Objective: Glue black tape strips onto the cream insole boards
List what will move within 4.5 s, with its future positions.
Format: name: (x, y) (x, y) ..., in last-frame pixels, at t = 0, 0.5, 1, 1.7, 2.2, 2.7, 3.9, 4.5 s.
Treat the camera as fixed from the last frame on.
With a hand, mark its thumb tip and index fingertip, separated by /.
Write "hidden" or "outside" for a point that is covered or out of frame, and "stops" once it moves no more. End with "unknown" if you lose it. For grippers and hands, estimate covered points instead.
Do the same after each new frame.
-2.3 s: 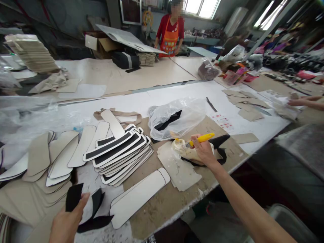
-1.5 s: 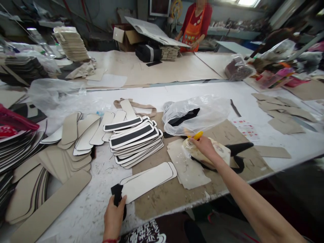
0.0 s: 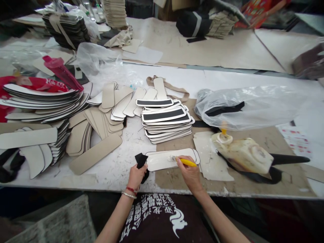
yellow-handled glue brush: (185, 161) (207, 164) (192, 167) (179, 166) (183, 161) (202, 163) (169, 164) (157, 159)
bunch of black tape strips: (141, 161) (142, 161) (139, 163) (162, 175) (164, 173) (147, 180) (133, 170) (143, 159)
black tape strip: hidden hidden hidden hidden hidden (173, 173) (168, 169) (162, 164)
left hand: (147, 164)/(145, 169) (148, 164)/(145, 170) (146, 165)/(143, 167) (169, 178)/(169, 180) (170, 179)/(170, 179) (152, 183)/(152, 187) (143, 172)/(140, 175) (150, 163)/(146, 163)
right hand: (178, 159)/(177, 159) (203, 161)/(201, 159) (185, 166)/(182, 166) (171, 167)/(172, 174) (174, 163)/(175, 170) (194, 162)/(192, 163) (166, 168)/(169, 172) (158, 161)/(160, 163)

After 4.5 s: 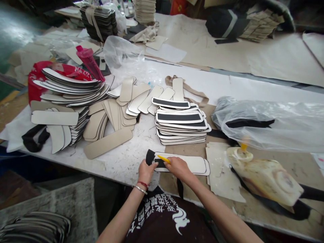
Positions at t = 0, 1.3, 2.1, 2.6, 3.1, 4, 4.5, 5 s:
yellow-handled glue brush: (165, 160) (204, 161) (203, 159) (210, 163) (222, 168) (221, 163) (220, 163) (218, 135)
bunch of black tape strips: (150, 157) (152, 156) (152, 155) (153, 156) (149, 156) (146, 148) (146, 147) hidden
black tape strip: (170, 167) (176, 163) (175, 163) (176, 162) (178, 164) (178, 158) (175, 160) (174, 128)
cream insole board: (181, 163) (181, 163) (181, 163) (181, 163) (183, 165) (181, 158) (178, 159) (176, 127)
left hand: (157, 163)/(153, 162) (158, 160)/(153, 163) (160, 160)/(154, 163) (160, 160)/(155, 163) (157, 160)/(153, 160) (156, 149)/(152, 146) (154, 148)/(152, 146) unknown
right hand: (166, 163)/(167, 165) (204, 164)/(204, 165) (202, 163)/(203, 164) (210, 165)/(209, 168) (211, 167)/(213, 173) (210, 161)/(213, 169) (209, 160)/(210, 168) (214, 125)/(210, 134)

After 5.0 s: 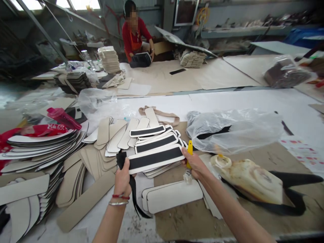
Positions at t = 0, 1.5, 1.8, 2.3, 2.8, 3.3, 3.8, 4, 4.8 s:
yellow-handled glue brush: (189, 157) (214, 202) (184, 214) (175, 208) (182, 214) (187, 212) (195, 210) (193, 207) (185, 205)
bunch of black tape strips: hidden (144, 200) (144, 200) (144, 216) (162, 228) (166, 224) (169, 224) (168, 224) hidden
black tape strip: (155, 158) (158, 146) stops
black tape strip: hidden hidden hidden hidden hidden hidden (174, 211) (176, 208) (191, 219)
cream insole board: (155, 158) (158, 146) stops
right hand: (182, 149)/(184, 157) (207, 196)/(206, 194) (182, 208)/(179, 208) (168, 209)/(168, 214) (171, 218)/(174, 227) (175, 217)/(180, 224) (180, 205)/(182, 210) (181, 206)/(185, 212) (184, 212)/(190, 214)

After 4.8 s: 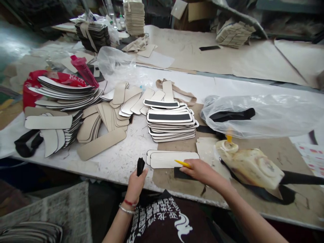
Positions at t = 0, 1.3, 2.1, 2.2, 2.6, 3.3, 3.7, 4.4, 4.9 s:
yellow-handled glue brush: (184, 164) (157, 156) (195, 153) (194, 152) (194, 153) (199, 156) (207, 160) (217, 162) (208, 161)
bunch of black tape strips: hidden (158, 174) (160, 172) (160, 172) (160, 172) (161, 173) (161, 173) (138, 156) (138, 155)
black tape strip: (186, 173) (173, 164) (172, 159) (172, 158) (171, 159) (174, 159) (176, 160) (177, 162) (172, 158)
right hand: (182, 168)/(186, 171) (158, 159)/(162, 158) (192, 155)/(194, 156) (192, 155)/(194, 157) (192, 156)/(193, 157) (198, 158)/(201, 156) (203, 159)/(204, 163) (203, 161)/(209, 167) (200, 159)/(201, 164)

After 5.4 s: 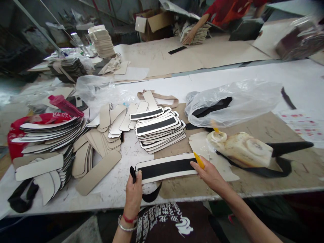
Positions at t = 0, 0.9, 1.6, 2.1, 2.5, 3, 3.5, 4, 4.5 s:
yellow-handled glue brush: (200, 162) (202, 161) (186, 145) (184, 134) (186, 125) (220, 145) (233, 131) (232, 128) (250, 150)
bunch of black tape strips: (133, 175) (128, 178) (118, 167) (121, 154) (124, 131) (142, 172) (146, 170) (140, 176) (142, 174)
black tape strip: (167, 168) (163, 171) (158, 159) (155, 149) (157, 125) stops
cream insole board: (167, 168) (163, 170) (157, 158) (155, 149) (157, 124) stops
left hand: (142, 172)/(141, 168) (139, 172)/(140, 172) (131, 161)/(131, 159) (133, 149)/(132, 149) (133, 131)/(130, 135) (147, 170)/(145, 173) (151, 171)/(148, 173) (148, 175)/(145, 176) (150, 175)/(147, 177)
right hand: (192, 162)/(198, 167) (191, 160)/(195, 167) (176, 146)/(182, 152) (175, 133)/(179, 139) (178, 120)/(177, 126) (217, 138)/(211, 146) (226, 130)/(226, 131) (227, 126)/(227, 134) (235, 146)/(231, 153)

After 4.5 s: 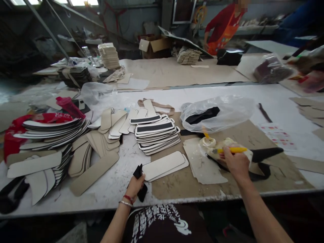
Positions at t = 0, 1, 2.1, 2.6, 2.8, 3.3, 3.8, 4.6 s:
yellow-handled glue brush: (232, 151) (177, 165) (157, 178) (178, 166) (184, 163) (176, 170) (146, 169) (142, 170)
bunch of black tape strips: (138, 172) (135, 177) (135, 180) (135, 180) (135, 178) (137, 173) (132, 171) (130, 173)
left hand: (147, 173)/(143, 176) (141, 181)/(140, 182) (142, 181)/(142, 182) (142, 180)/(141, 181) (143, 179)/(141, 181) (141, 176)/(139, 179) (135, 176)/(137, 181) (132, 179)/(138, 181)
right hand: (220, 147)/(218, 154) (172, 164)/(172, 163) (156, 178)/(153, 174) (176, 165)/(174, 163) (181, 164)/(179, 161) (175, 170)/(172, 167) (138, 172)/(140, 174) (132, 172)/(139, 176)

